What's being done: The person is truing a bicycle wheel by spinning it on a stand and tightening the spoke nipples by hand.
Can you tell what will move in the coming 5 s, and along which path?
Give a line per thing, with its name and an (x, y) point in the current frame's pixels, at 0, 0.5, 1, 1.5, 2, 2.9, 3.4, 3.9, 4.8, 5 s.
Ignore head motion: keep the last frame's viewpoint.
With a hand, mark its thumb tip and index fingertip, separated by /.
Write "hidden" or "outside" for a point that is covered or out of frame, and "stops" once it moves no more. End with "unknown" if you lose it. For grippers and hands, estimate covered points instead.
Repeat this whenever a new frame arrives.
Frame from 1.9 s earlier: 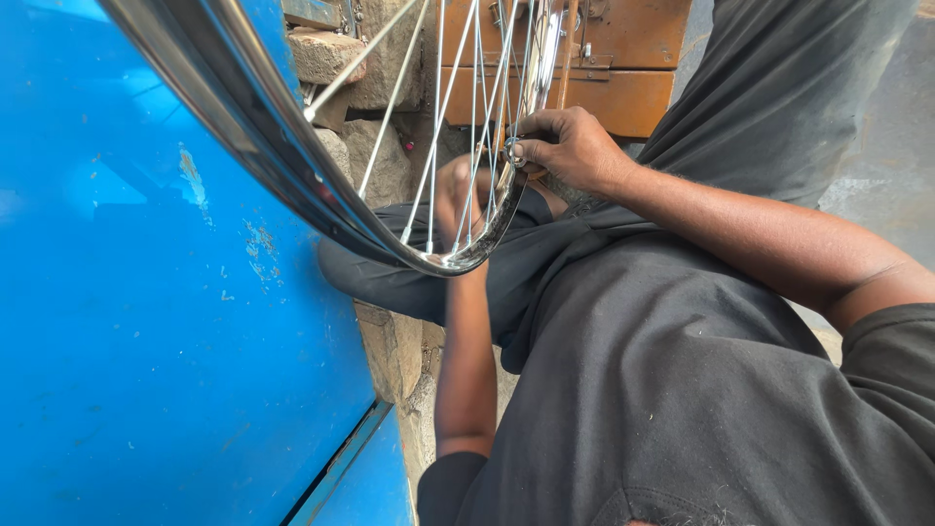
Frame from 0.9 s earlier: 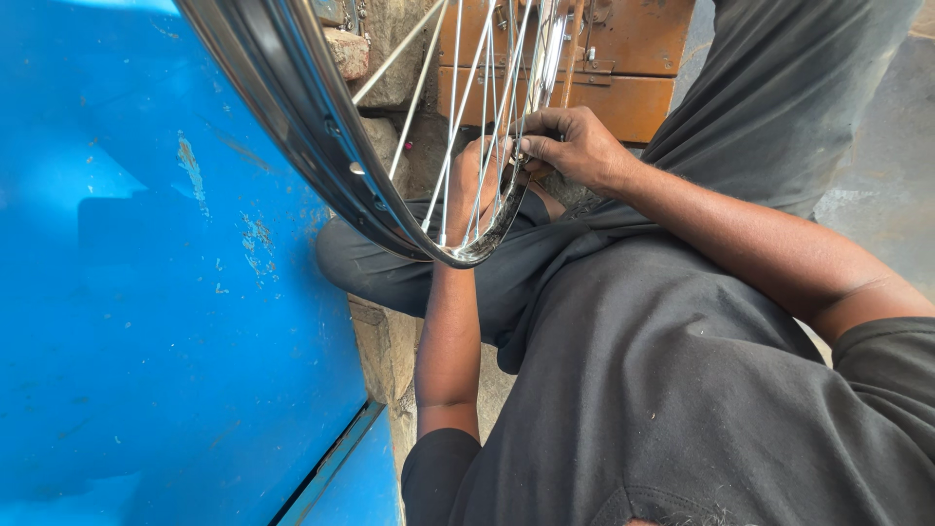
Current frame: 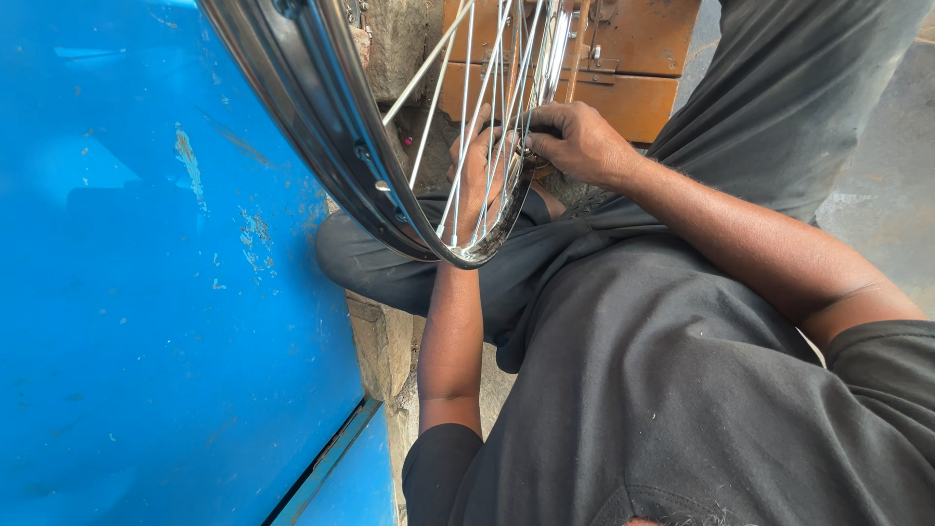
round metal spoke wrench: (526, 143) (532, 139) (557, 117) (541, 127) (539, 136) (549, 112) (543, 120) (535, 132) (541, 119) (540, 120)
left hand: (512, 139)/(501, 127) (525, 142)/(513, 147) (520, 142)/(507, 115) (511, 140)/(512, 119) (516, 142)/(515, 108) (520, 131)/(502, 96) (506, 123)/(525, 125) (514, 132)/(510, 121) (514, 144)/(507, 122) (520, 123)/(502, 102)
right hand: (528, 138)/(524, 128) (533, 139)/(527, 133) (557, 117)/(558, 99) (536, 124)/(547, 112) (525, 145)/(541, 124) (541, 116)/(549, 104) (541, 120)/(545, 108) (524, 133)/(521, 121) (538, 119)/(544, 106) (527, 131)/(536, 123)

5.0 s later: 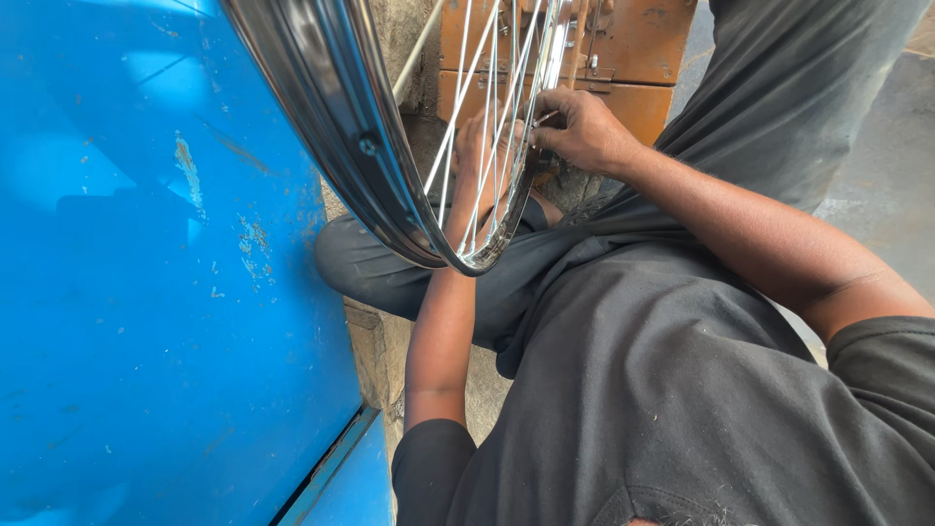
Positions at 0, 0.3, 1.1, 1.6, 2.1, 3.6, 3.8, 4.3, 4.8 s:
chrome spoked bicycle wheel: (427, 102) (424, 101) (433, 103) (429, 104) (440, 92) (394, 135) (421, 115) stops
round metal spoke wrench: (538, 126) (536, 128) (533, 131) (532, 128) (590, 101) (544, 200) (574, 145) (589, 114) hidden
left hand: (518, 129)/(500, 108) (533, 140)/(507, 113) (522, 151)/(504, 120) (525, 143)/(504, 120) (477, 80)/(464, 43) (447, 286)/(440, 268) (505, 254)/(473, 232) (531, 219)/(489, 193) (534, 220)/(494, 196)
right hand: (525, 137)/(534, 129) (527, 136)/(520, 122) (528, 135)/(540, 124) (523, 136)/(527, 139) (583, 98)/(592, 95) (539, 186)/(542, 190) (570, 131)/(572, 137) (589, 92)/(590, 100) (565, 155)/(579, 163)

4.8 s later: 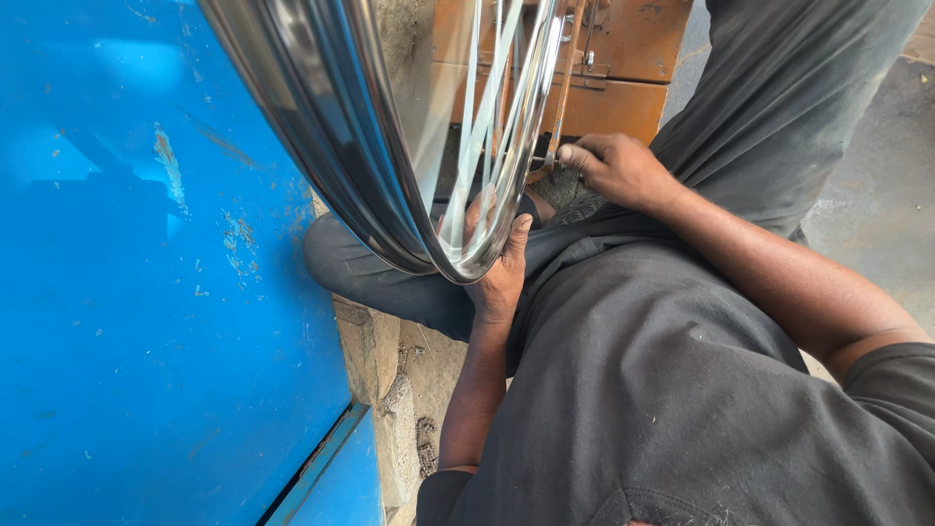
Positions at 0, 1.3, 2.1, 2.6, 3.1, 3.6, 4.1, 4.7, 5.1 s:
round metal spoke wrench: hidden hidden hidden hidden hidden (555, 140) (531, 139) stops
left hand: (532, 219)/(491, 194) (535, 222)/(488, 193) (535, 223)/(488, 191) (538, 222)/(490, 193) (530, 217)/(498, 196) (515, 264)/(464, 231) (496, 134)/(488, 120) (535, 143)/(509, 151) (520, 130)/(505, 116)
right hand: (563, 153)/(576, 161) (557, 172)/(571, 149) (556, 174)/(575, 144) (558, 177)/(571, 152) (558, 168)/(575, 144) (560, 139)/(558, 125) (532, 133)/(529, 123) (536, 139)/(524, 124) (535, 134)/(537, 117)

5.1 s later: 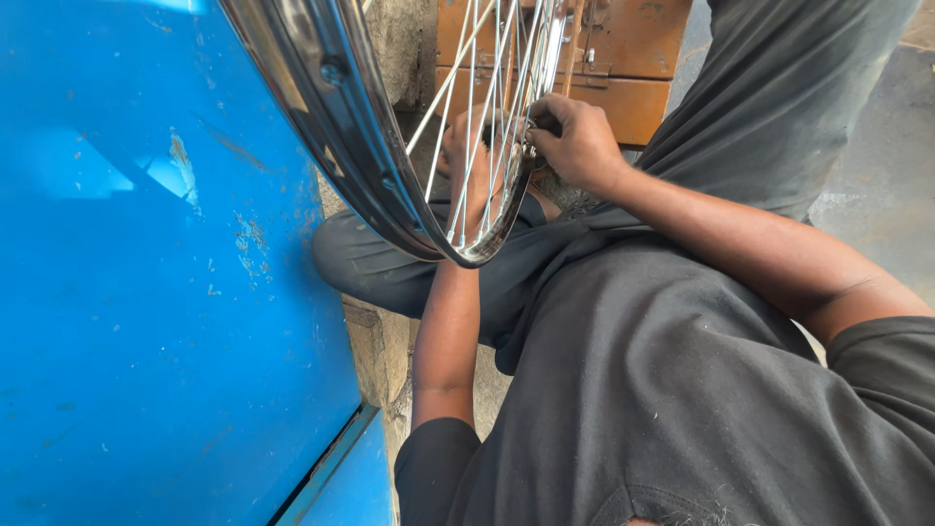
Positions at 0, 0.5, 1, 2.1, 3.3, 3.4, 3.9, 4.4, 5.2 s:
round metal spoke wrench: (529, 133) (531, 132) (548, 124) (530, 124) (536, 137) (547, 132) (524, 136) (527, 138) (530, 124)
left hand: (514, 128)/(500, 115) (525, 134)/(499, 129) (515, 156)/(499, 140) (514, 124)/(489, 128) (504, 136)/(493, 129) (498, 128)/(487, 123) (519, 138)/(504, 122) (521, 150)/(492, 136) (503, 134)/(502, 118)
right hand: (530, 131)/(531, 115) (529, 126)/(528, 122) (548, 129)/(547, 110) (528, 125)/(527, 110) (539, 139)/(539, 119) (547, 135)/(545, 114) (516, 145)/(525, 127) (515, 140)/(512, 135) (529, 128)/(533, 112)

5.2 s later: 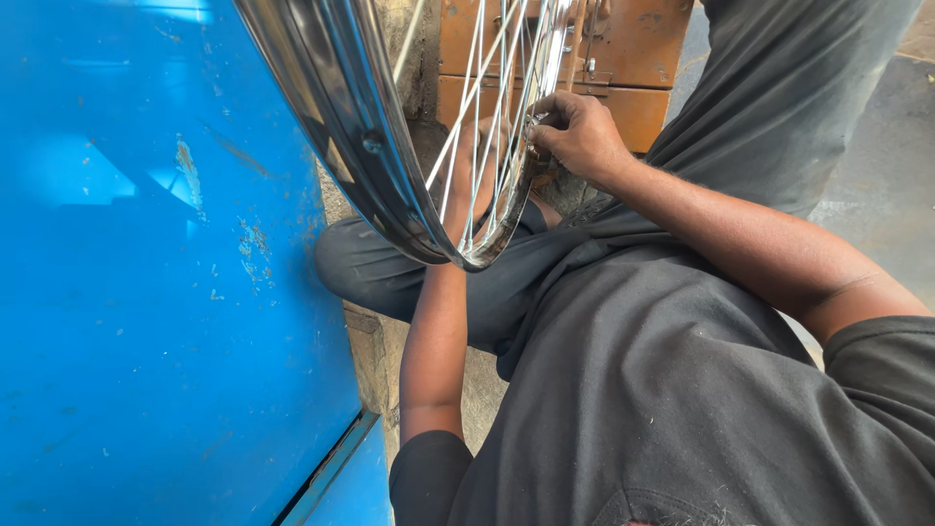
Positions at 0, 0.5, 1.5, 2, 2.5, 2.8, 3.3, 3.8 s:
chrome spoked bicycle wheel: (431, 102) (431, 101) (432, 101) (433, 103) (415, 110) (417, 108) (398, 110) (395, 108)
round metal spoke wrench: (533, 129) (531, 136) (525, 142) (542, 114) (583, 132) hidden hidden hidden
left hand: (507, 138)/(506, 122) (532, 147)/(506, 132) (516, 147)/(507, 122) (494, 117)/(466, 80) (448, 49)/(426, 23) (480, 140)/(474, 122) (449, 189)/(449, 175) (490, 193)/(470, 173)
right hand: (532, 133)/(536, 118) (519, 142)/(508, 131) (516, 144)/(520, 129) (533, 119)/(541, 105) (578, 126)/(584, 126) (578, 126)/(584, 127) (557, 149)/(568, 149) (557, 162)/(569, 155)

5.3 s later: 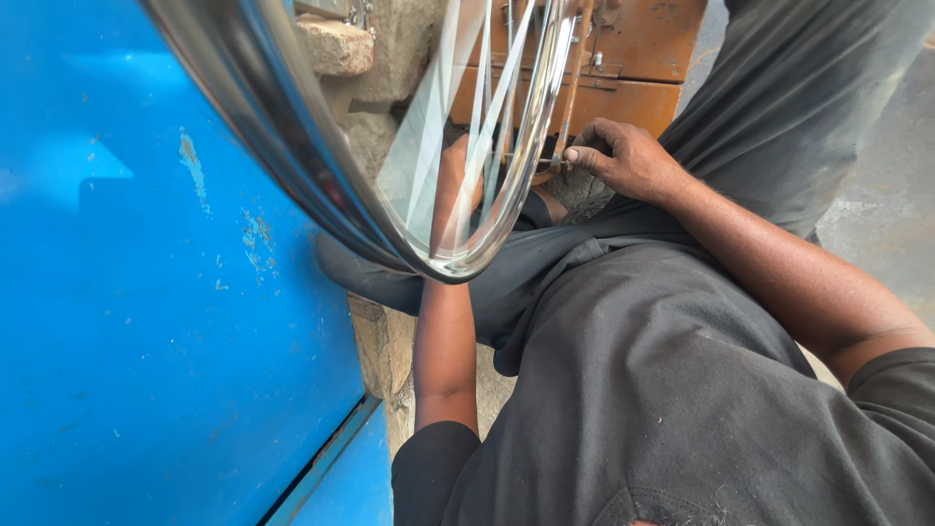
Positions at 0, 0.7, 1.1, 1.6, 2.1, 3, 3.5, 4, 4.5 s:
round metal spoke wrench: hidden hidden hidden (585, 139) (534, 149) (532, 155) (536, 147) (534, 147) (612, 111)
left hand: (481, 155)/(484, 144) (540, 218)/(495, 190) (512, 230)/(476, 213) (520, 243)/(473, 238) (473, 151)/(478, 111) (520, 147)/(518, 108) (521, 142)/(519, 108) (517, 143)/(519, 102) (435, 152)/(436, 142)
right hand: (567, 157)/(583, 149) (570, 152)/(585, 147) (573, 151)/(586, 146) (582, 143)/(585, 130) (536, 155)/(532, 138) (527, 176)/(520, 147) (517, 169)/(527, 140) (537, 152)/(535, 141) (623, 121)/(620, 83)

